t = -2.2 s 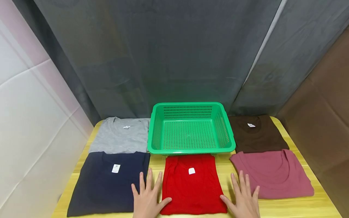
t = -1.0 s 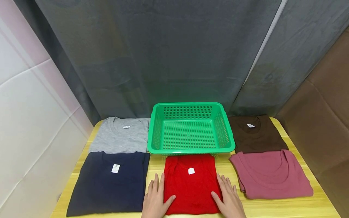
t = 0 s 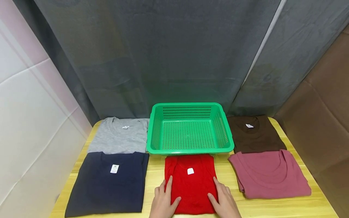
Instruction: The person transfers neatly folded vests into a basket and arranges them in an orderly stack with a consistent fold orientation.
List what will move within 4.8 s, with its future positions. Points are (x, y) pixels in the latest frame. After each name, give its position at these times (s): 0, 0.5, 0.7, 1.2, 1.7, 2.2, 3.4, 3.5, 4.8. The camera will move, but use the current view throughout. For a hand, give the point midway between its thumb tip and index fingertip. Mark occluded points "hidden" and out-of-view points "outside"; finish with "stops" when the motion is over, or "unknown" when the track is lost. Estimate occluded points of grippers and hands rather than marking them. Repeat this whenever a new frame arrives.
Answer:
left hand: (168, 187) (166, 186) (164, 186) (164, 186) (163, 185) (163, 182) (166, 182) (167, 182) (168, 178)

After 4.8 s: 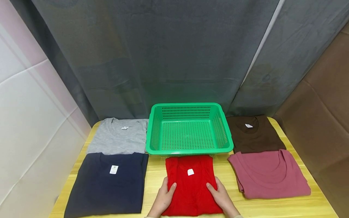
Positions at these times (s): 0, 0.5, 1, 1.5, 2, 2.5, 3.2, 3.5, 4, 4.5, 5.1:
left hand: (167, 178) (166, 178) (165, 177) (164, 177) (164, 177) (163, 177) (166, 176) (166, 175) (165, 175) (162, 175) (160, 176)

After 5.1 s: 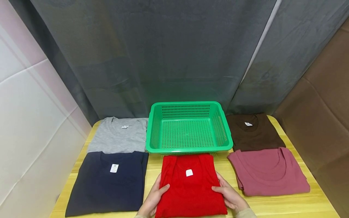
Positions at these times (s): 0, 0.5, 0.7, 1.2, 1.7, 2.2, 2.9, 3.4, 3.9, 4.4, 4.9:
folded red vest: (190, 185) (191, 186) (191, 185) (190, 185) (190, 184) (190, 184) (189, 182) (189, 178) (189, 173) (189, 167) (190, 162)
left hand: (161, 175) (161, 175) (161, 174) (160, 173) (160, 173) (158, 174) (157, 171) (158, 167) (157, 162) (157, 157) (158, 152)
right hand: (204, 177) (205, 177) (205, 177) (205, 176) (206, 176) (205, 176) (206, 175) (205, 169) (205, 164) (205, 159) (205, 155)

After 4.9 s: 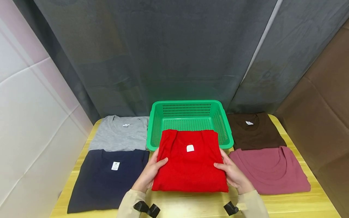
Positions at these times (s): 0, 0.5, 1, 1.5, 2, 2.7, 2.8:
folded red vest: (190, 160) (191, 156) (190, 151) (189, 147) (189, 142) (188, 136) (188, 134)
left hand: (159, 150) (161, 146) (160, 141) (160, 138) (161, 133) (160, 127) (160, 126)
right hand: (206, 153) (206, 149) (205, 144) (202, 140) (202, 136) (200, 129) (200, 128)

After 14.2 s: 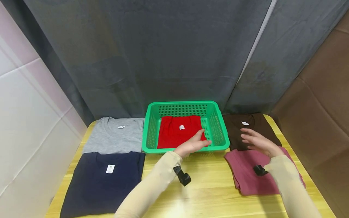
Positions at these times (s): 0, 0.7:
left hand: (200, 134) (219, 150)
right hand: (232, 133) (250, 141)

